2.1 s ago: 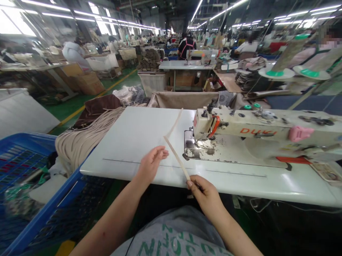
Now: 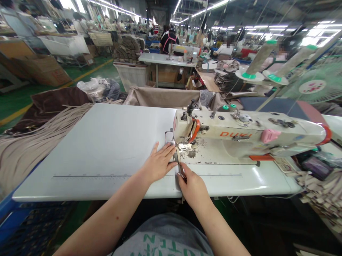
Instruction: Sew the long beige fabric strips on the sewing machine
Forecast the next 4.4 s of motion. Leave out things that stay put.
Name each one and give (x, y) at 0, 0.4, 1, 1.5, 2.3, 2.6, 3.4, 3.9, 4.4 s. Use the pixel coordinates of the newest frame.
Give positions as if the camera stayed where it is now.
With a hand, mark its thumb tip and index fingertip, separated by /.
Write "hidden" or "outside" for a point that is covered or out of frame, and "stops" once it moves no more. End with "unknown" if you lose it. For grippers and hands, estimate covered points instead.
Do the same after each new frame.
long beige fabric strip: (178, 158) (178, 157) (178, 158) (179, 158) (181, 167) (180, 165) (179, 159) stops
pink-handled metal snips: (182, 171) (181, 173) (180, 178) (180, 178) (187, 171) (184, 186) (181, 178) stops
left hand: (176, 162)/(177, 148) (176, 162)/(177, 148) (177, 163)/(177, 148) (172, 162)/(178, 154) (169, 161)/(179, 153) (169, 161)/(179, 156) (167, 159)/(178, 152) (169, 160)/(178, 154) (175, 165)/(180, 154)
right hand: (181, 175)/(180, 163) (180, 174)/(180, 162) (181, 178)/(180, 166) (183, 179)/(180, 164) (181, 172)/(181, 164) (183, 185)/(182, 170) (181, 176)/(181, 165) (181, 175)/(180, 164) (183, 179)/(181, 164)

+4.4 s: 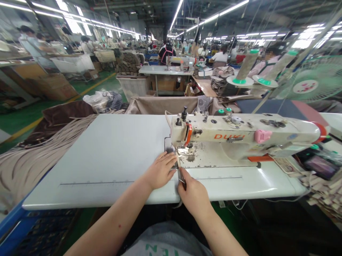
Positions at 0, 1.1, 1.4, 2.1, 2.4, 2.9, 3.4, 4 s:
long beige fabric strip: (178, 163) (181, 171) (181, 167) (180, 169) (182, 174) (182, 176) (182, 176) (182, 182)
pink-handled metal snips: (182, 181) (192, 182) (186, 187) (186, 186) (190, 189) (191, 190) (194, 199) (200, 215)
right hand: (183, 183)/(180, 168) (184, 180)/(182, 188) (183, 186)/(182, 171) (183, 186)/(183, 172) (181, 191)/(180, 183) (182, 185)/(179, 190) (190, 192)/(188, 199) (184, 208)/(183, 224)

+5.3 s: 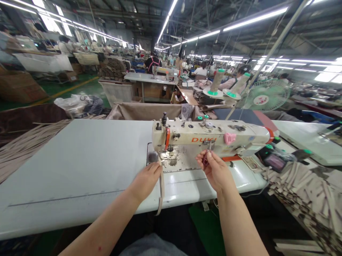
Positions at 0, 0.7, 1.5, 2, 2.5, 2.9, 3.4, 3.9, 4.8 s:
long beige fabric strip: (162, 181) (162, 186) (163, 179) (166, 186) (165, 188) (164, 188) (164, 189) (164, 185) (163, 190)
right hand: (207, 152)/(202, 154) (203, 125)/(203, 120) (159, 195)/(162, 195) (167, 198)/(164, 211) (169, 216)/(166, 236) (165, 221)/(163, 242) (165, 229)/(162, 242) (165, 213)/(163, 215) (164, 222)/(160, 238)

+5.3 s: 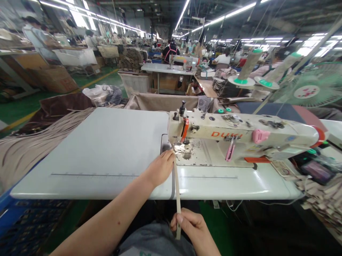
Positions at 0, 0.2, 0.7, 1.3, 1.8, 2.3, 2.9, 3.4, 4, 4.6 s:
right hand: (177, 214)/(172, 228) (177, 213)/(171, 226) (174, 214)/(174, 221) (178, 209)/(173, 216) (179, 207)/(173, 220) (178, 208)/(173, 221) (177, 210)/(174, 221) (180, 204)/(174, 207) (178, 208)/(173, 216) (178, 207)/(173, 218)

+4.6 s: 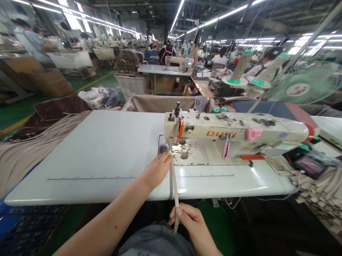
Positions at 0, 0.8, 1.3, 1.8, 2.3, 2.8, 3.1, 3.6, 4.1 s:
right hand: (176, 206)/(171, 218) (173, 216)/(173, 226) (176, 202)/(171, 205) (175, 207)/(171, 219) (175, 207)/(171, 222) (176, 209)/(171, 225) (173, 213)/(173, 222) (176, 204)/(172, 209) (174, 208)/(171, 216)

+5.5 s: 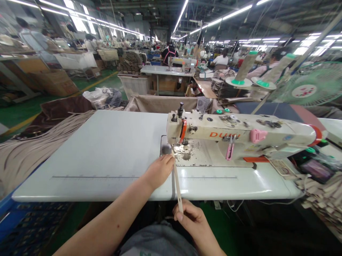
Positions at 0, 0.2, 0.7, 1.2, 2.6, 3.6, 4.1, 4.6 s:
right hand: (175, 212)/(176, 222) (175, 204)/(173, 206) (177, 200)/(173, 204) (177, 206)/(174, 211) (177, 202)/(175, 202) (177, 211)/(173, 221) (179, 211)/(173, 225) (175, 215)/(176, 228)

